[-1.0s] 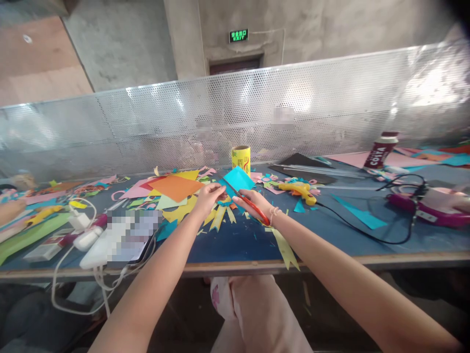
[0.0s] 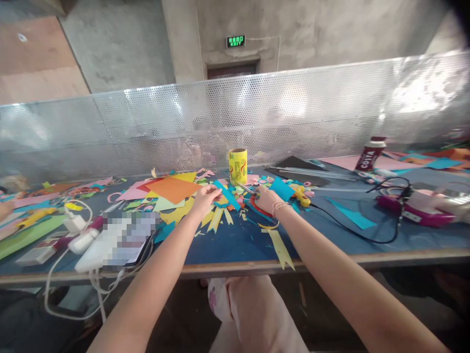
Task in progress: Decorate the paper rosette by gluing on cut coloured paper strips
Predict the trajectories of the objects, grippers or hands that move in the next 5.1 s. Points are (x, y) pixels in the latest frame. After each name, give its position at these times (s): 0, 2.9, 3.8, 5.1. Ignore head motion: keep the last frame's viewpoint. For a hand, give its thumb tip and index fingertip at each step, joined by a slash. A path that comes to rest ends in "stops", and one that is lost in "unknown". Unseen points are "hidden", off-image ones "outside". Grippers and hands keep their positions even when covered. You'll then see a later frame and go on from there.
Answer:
yellow hot glue gun: (299, 193) (296, 149) (251, 180) (250, 180)
narrow blue paper strip: (227, 195) (217, 191) (221, 201) (222, 200)
right hand: (252, 199)/(254, 194) (280, 163)/(290, 159) (249, 189)/(254, 186) (250, 190)/(254, 187)

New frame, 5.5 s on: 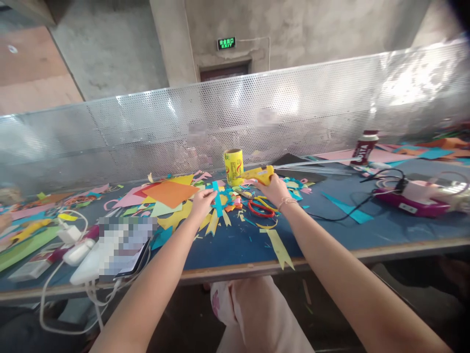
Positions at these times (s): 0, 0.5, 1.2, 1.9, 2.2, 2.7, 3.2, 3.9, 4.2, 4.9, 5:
yellow hot glue gun: (260, 175) (268, 185) (277, 191) stops
narrow blue paper strip: (217, 199) (219, 199) (224, 196) (228, 197) stops
left hand: (218, 191)/(216, 197) (220, 192)/(215, 192) (224, 193)/(220, 193) (228, 197)/(228, 197) (228, 198)/(229, 198) (230, 198)/(229, 198) (229, 201)/(230, 198) (226, 200)/(224, 198) (226, 197)/(225, 198) (231, 198)/(226, 201) (230, 198)/(226, 201)
right hand: (254, 182)/(264, 179) (256, 190)/(262, 183) (229, 199)/(229, 201) (230, 195)/(233, 199) (231, 195)/(235, 199) (230, 195)/(234, 199) (231, 196)/(235, 198) (231, 196)/(236, 199) (230, 195)/(236, 199) (229, 196)/(234, 197) (229, 197)/(233, 195)

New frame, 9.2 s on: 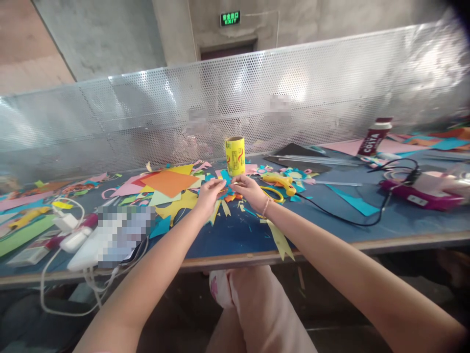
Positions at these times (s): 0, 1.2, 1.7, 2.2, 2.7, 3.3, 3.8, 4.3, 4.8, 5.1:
yellow hot glue gun: (280, 182) (278, 177) (270, 174) (261, 171) (250, 166) (249, 167) (251, 166) (281, 178) (286, 182) (286, 182)
narrow blue paper strip: (226, 179) (220, 179) (214, 184) (221, 179) (223, 181) (222, 180) (221, 179) (214, 176) stops
left hand: (229, 181)/(224, 182) (223, 180)/(216, 182) (221, 183)/(220, 184) (221, 180)/(218, 184) (225, 181)/(219, 185) (224, 180)/(218, 185) (221, 178)/(216, 183) (217, 178)/(214, 181) (217, 175)/(214, 177) (215, 173)/(216, 175)
right hand: (227, 187)/(233, 185) (269, 178)/(280, 173) unknown

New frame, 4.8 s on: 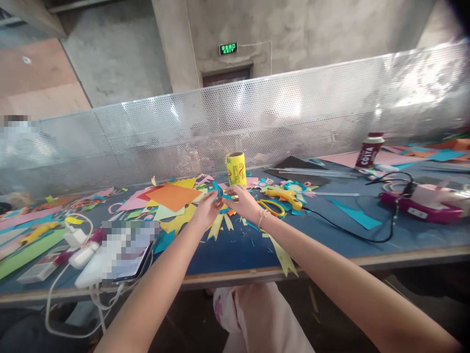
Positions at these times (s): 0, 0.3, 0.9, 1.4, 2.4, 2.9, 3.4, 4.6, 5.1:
yellow hot glue gun: (285, 196) (285, 196) (280, 194) (273, 190) (253, 181) (253, 181) (253, 181) (291, 191) (298, 194)
narrow blue paper strip: (218, 190) (217, 190) (220, 192) (219, 191) (225, 193) (226, 194) (225, 194) (229, 195) (235, 196)
left hand: (219, 190)/(217, 192) (217, 188)/(219, 190) (219, 188)/(221, 193) (219, 190)/(221, 192) (221, 194)/(224, 195) (222, 194)/(224, 195) (222, 195)/(224, 195) (230, 197)/(226, 199) (237, 200)/(232, 204)
right hand: (223, 199)/(225, 194) (223, 197)/(225, 196) (270, 193)/(285, 193) unknown

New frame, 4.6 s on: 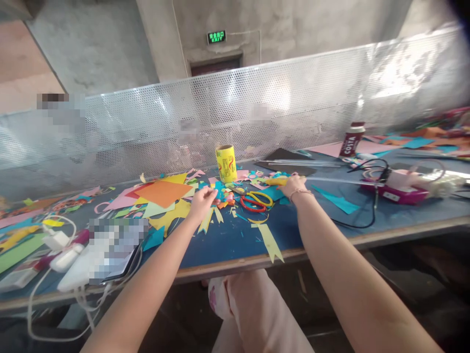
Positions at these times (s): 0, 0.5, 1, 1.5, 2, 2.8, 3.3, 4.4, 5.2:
narrow blue paper strip: (218, 188) (224, 188) (225, 189) (227, 191) (227, 191) (221, 189) (219, 188) (192, 185) (193, 186)
left hand: (219, 190)/(215, 193) (225, 192)/(221, 197) (228, 194)/(224, 199) (228, 195)/(225, 200) (230, 195)/(225, 200) (222, 188)/(220, 193) (222, 187)/(217, 191) (194, 184)/(191, 186) (193, 184)/(191, 185)
right hand: (273, 183)/(283, 175) (231, 189)/(233, 186) (228, 192)/(231, 189) (229, 192)/(232, 190) (230, 192)/(231, 190) (225, 197)/(227, 191) (222, 195)/(227, 194) (256, 185)/(259, 180) unknown

